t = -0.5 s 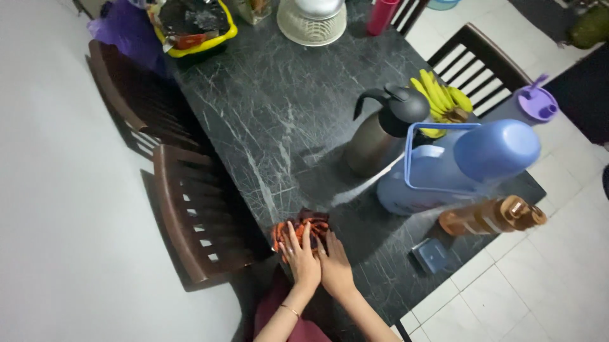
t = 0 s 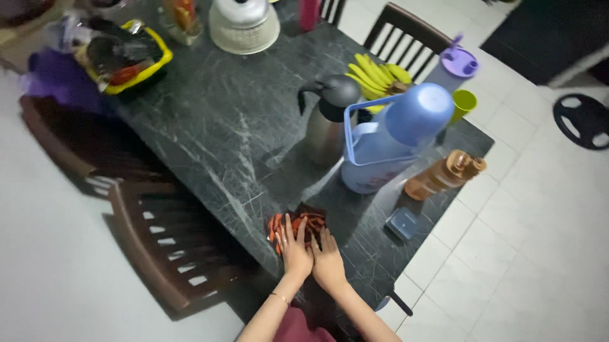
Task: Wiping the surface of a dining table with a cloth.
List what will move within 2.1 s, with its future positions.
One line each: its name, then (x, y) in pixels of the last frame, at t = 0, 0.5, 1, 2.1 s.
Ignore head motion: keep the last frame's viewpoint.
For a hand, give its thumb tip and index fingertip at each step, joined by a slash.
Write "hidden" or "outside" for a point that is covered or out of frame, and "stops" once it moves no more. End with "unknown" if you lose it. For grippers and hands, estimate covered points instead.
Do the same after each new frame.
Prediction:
orange and dark patterned cloth: (296, 229) (333, 224) (357, 224) (343, 246)
left hand: (308, 244)/(304, 217) (338, 242)/(343, 220) (353, 245)/(370, 224) (333, 264)/(354, 252)
right hand: (313, 250)/(315, 233) (336, 253)/(347, 236) (351, 255)/(366, 241) (346, 268)/(350, 261)

